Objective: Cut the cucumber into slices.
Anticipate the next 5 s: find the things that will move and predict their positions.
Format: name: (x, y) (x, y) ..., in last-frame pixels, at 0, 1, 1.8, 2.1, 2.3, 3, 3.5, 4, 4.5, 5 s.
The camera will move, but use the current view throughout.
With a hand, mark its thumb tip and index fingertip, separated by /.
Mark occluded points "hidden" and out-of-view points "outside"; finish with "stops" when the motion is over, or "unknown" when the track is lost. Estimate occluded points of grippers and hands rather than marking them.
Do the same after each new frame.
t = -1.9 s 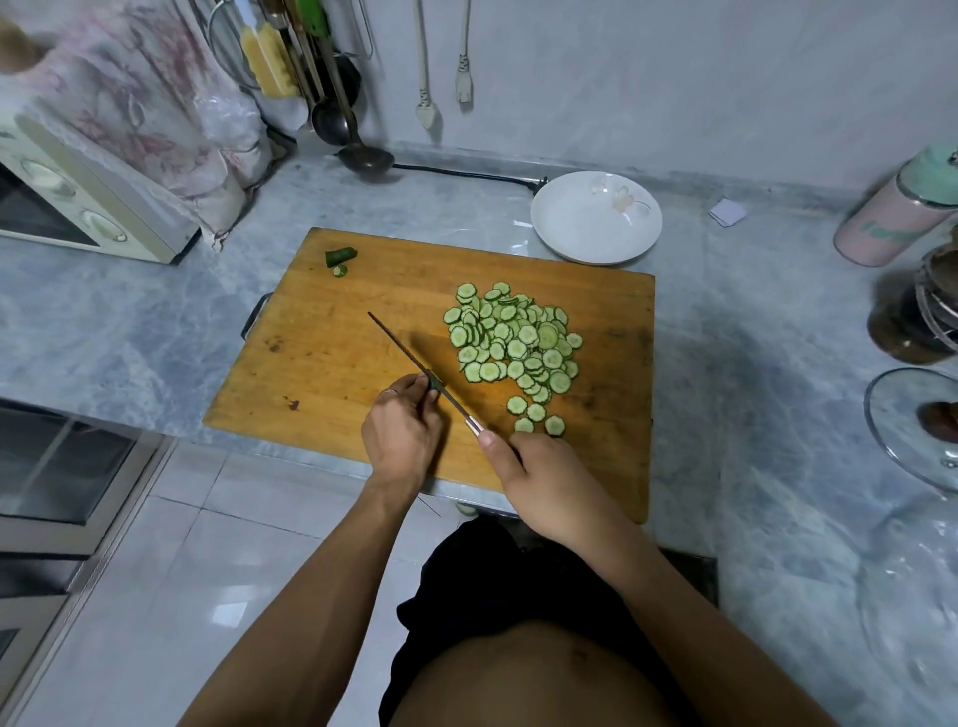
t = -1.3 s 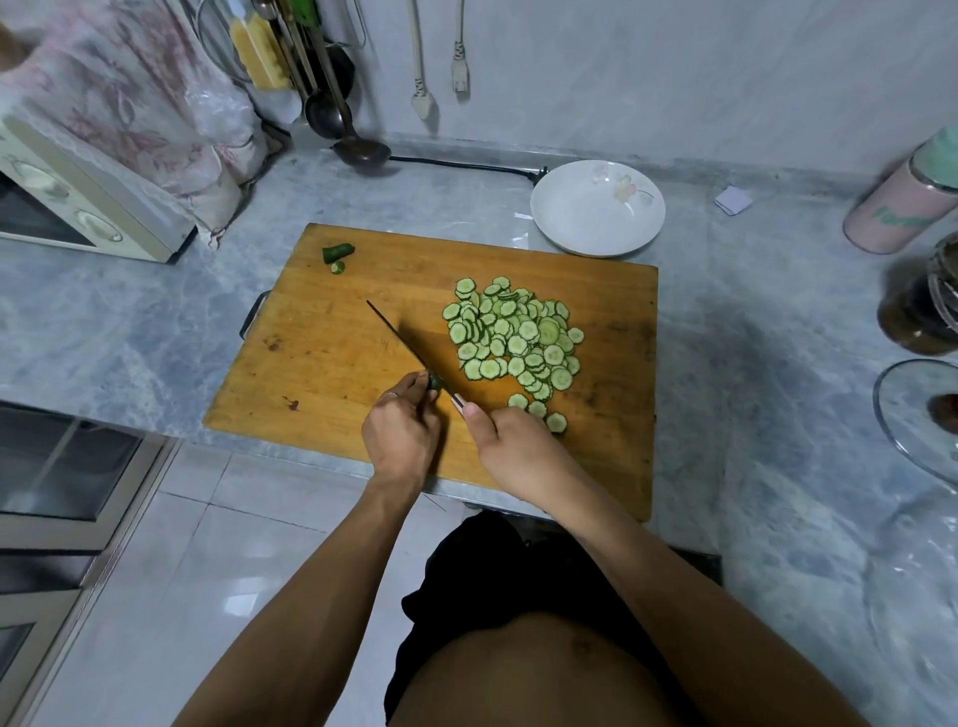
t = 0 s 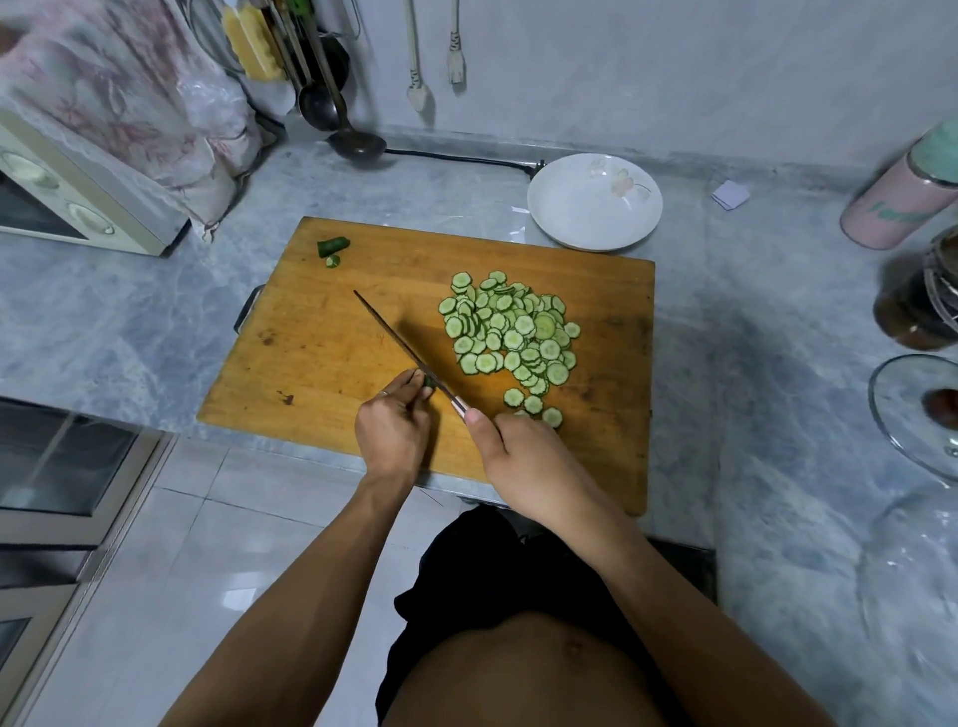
black patterned cleaver: (419, 361) (461, 345) (417, 370) (409, 359) (429, 354) (414, 367) (418, 360) (412, 357) (407, 343) (440, 334)
right hand: (469, 406)/(491, 458) (498, 377)/(500, 435) (465, 414)/(486, 468) (450, 400)/(468, 462) (472, 389)/(480, 452) (467, 409)/(485, 465) (476, 398)/(492, 456) (472, 398)/(498, 452) (452, 378)/(473, 437) (494, 375)/(504, 433)

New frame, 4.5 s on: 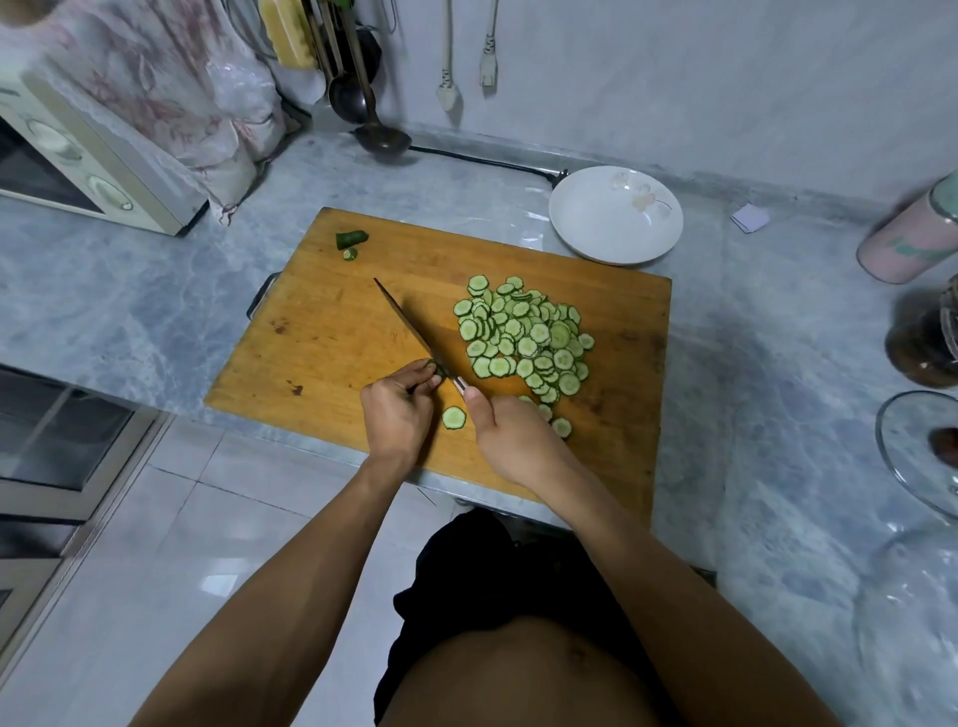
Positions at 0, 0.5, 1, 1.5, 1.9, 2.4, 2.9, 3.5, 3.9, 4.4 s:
black patterned cleaver: (425, 343) (459, 337) (441, 360) (439, 345) (461, 350) (440, 365) (434, 348) (459, 345) (449, 353) (446, 341)
left hand: (422, 384)/(427, 368) (435, 384)/(439, 371) (427, 390)/(438, 372) (428, 389)/(436, 372) (430, 388)/(435, 373) (423, 390)/(436, 375) (424, 393)/(435, 373) (439, 384)/(447, 371) stops
right hand: (467, 382)/(485, 443) (510, 382)/(515, 441) (492, 406)/(513, 463) (487, 387)/(499, 448) (509, 391)/(522, 452) (491, 416)/(514, 469) (486, 387)/(499, 451) (515, 393)/(523, 453) (502, 403)/(514, 460) (491, 384)/(511, 448)

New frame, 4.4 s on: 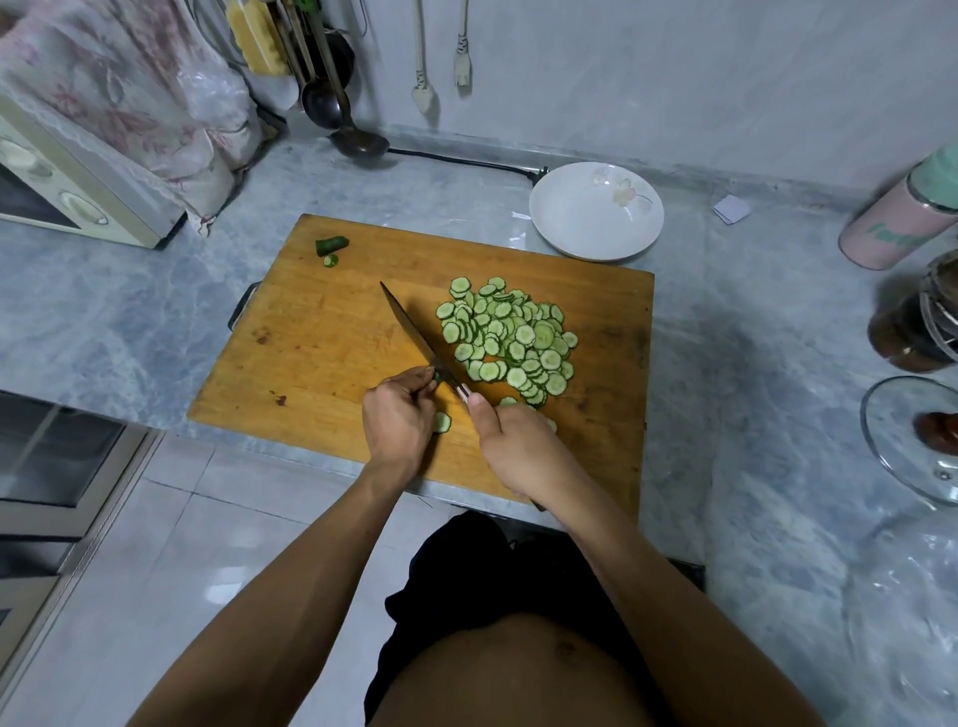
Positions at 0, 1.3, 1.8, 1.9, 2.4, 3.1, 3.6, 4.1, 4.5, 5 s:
black patterned cleaver: (424, 346) (420, 353) (462, 345) (462, 347) (420, 357) (441, 347) (433, 352) (420, 346) (414, 342) (445, 339)
cucumber end piece: (434, 376) (431, 380) (432, 379) (429, 379) (427, 383) (427, 379) (436, 378) (429, 378) (429, 377) (413, 379)
left hand: (421, 395)/(431, 377) (417, 391)/(426, 376) (422, 392)/(429, 378) (421, 388)/(424, 376) (419, 392)/(426, 381) (416, 393)/(424, 378) (420, 387)/(430, 375) (416, 386)/(428, 373) (417, 387)/(428, 374) (394, 357)/(402, 350)
right hand: (471, 388)/(493, 452) (468, 399)/(486, 458) (501, 383)/(505, 448) (502, 385)/(510, 448) (476, 407)/(493, 463) (487, 385)/(489, 445) (487, 402)/(499, 456) (471, 394)/(491, 455) (460, 382)/(477, 443) (496, 396)/(533, 438)

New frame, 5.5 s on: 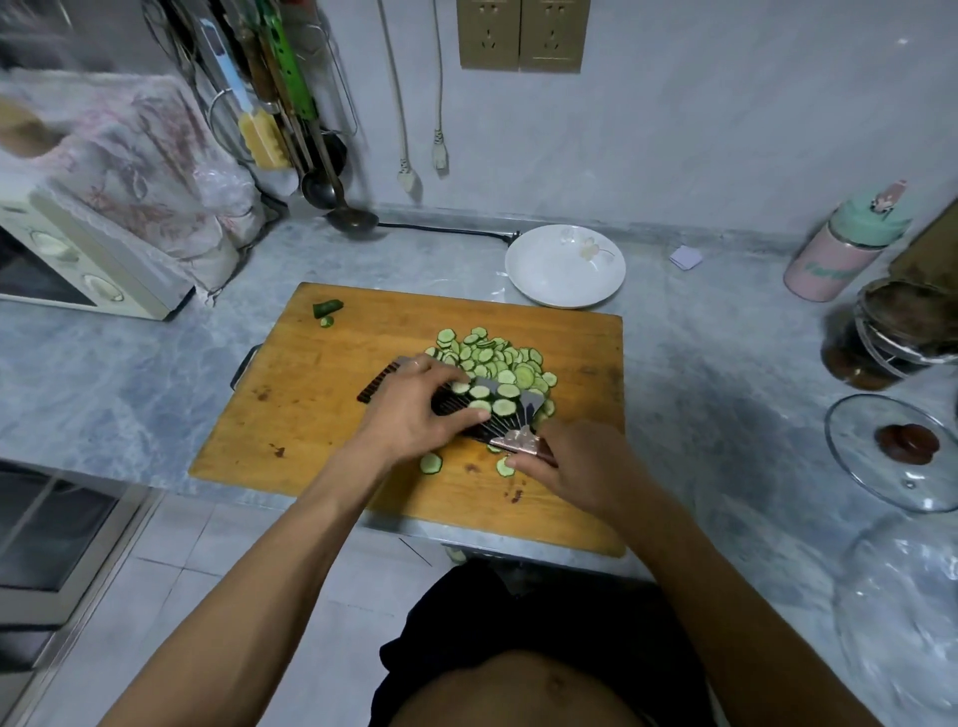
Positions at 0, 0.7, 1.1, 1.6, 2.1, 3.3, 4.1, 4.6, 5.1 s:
black patterned cleaver: (464, 417) (477, 430) (487, 425) (471, 414) (509, 360) (458, 333) (389, 291) (449, 311) (613, 368)
cucumber end piece: hidden hidden hidden hidden (400, 420) (403, 412) (314, 321) (321, 329) (321, 329)
left hand: (487, 410)/(467, 381) (512, 401)/(496, 374) (486, 391)/(491, 373) (406, 414)/(413, 404) (450, 420)/(453, 405) (404, 417)/(399, 398) (307, 325)/(315, 308) (363, 384)/(370, 366) (469, 379)/(479, 374)
right hand: (505, 453)/(539, 444) (503, 467)/(540, 453) (517, 469)/(549, 455) (526, 463)/(567, 497) (565, 427)/(566, 476) (487, 385)/(506, 442) (412, 346)/(432, 382) (459, 386)/(472, 431) (611, 435)/(606, 494)

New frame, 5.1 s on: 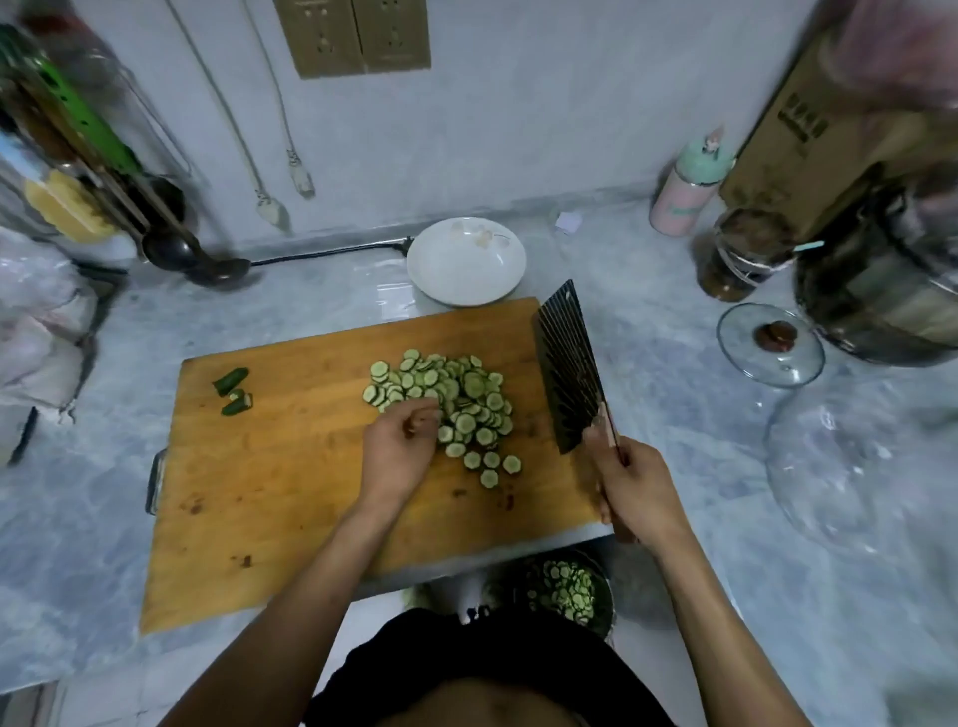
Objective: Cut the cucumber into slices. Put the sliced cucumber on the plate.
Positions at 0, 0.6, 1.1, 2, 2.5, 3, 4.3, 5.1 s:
black patterned cleaver: (570, 364) (558, 330) (548, 338) (448, 345) (391, 396) (464, 393) (554, 415) (530, 424)
white plate: (465, 261) (464, 262) (464, 265) (279, 437) (256, 498) (246, 500) stops
bunch of cucumber slices: (458, 405) (458, 405) (458, 405) (458, 405) (458, 405) (458, 405) (458, 405) (480, 406)
left hand: (431, 413)/(438, 404) (447, 298)/(443, 309) (443, 302)/(437, 302) (285, 517)/(286, 492) (264, 558)/(285, 563) (353, 481)/(376, 494) (503, 477)/(456, 432) (520, 421)/(483, 388)
right hand: (589, 426)/(602, 479) (576, 398)/(585, 420) (562, 412)/(559, 428) (467, 420)/(487, 447) (421, 465)/(443, 492) (486, 448)/(508, 496) (584, 453)/(587, 470) (545, 459)/(553, 483)

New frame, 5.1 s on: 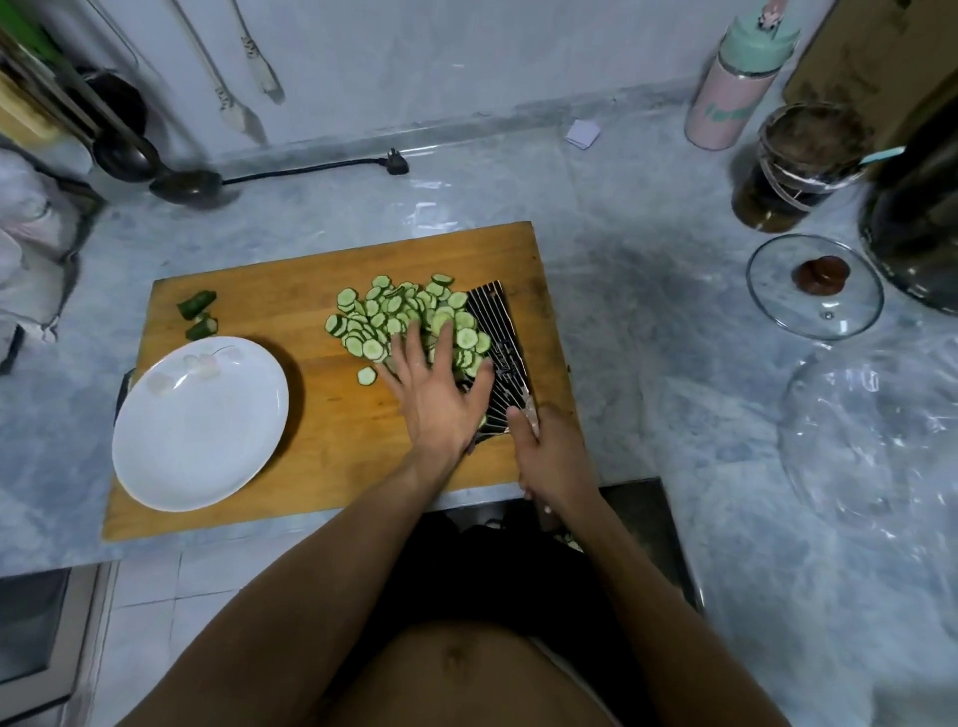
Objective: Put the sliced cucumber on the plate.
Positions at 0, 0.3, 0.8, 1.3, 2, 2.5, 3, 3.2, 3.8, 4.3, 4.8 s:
black patterned cleaver: (497, 364) (497, 359) (503, 346) (416, 346) (231, 394) (231, 399) (211, 396) (262, 387) (520, 413) (469, 386) (419, 378)
bunch of cucumber slices: (449, 342) (454, 347) (461, 336) (382, 330) (207, 388) (198, 452) (186, 431) stops
left hand: (486, 361)/(449, 322) (501, 339)/(481, 309) (497, 326)/(493, 310) (408, 322)/(401, 306) (216, 382)/(220, 369) (188, 370)/(185, 337) (198, 415)/(205, 389) (179, 427)/(192, 414) (368, 386)/(372, 369) (368, 370)/(357, 343) (409, 352)/(392, 332)
right hand: (508, 403)/(520, 430) (512, 405)/(521, 430) (521, 393)/(530, 429) (445, 391)/(459, 427) (265, 418)/(294, 446) (286, 415)/(316, 435) (271, 413)/(301, 436) (316, 418)/(345, 452) (533, 471)/(519, 503) (480, 444)/(475, 467) (418, 434)/(425, 462)

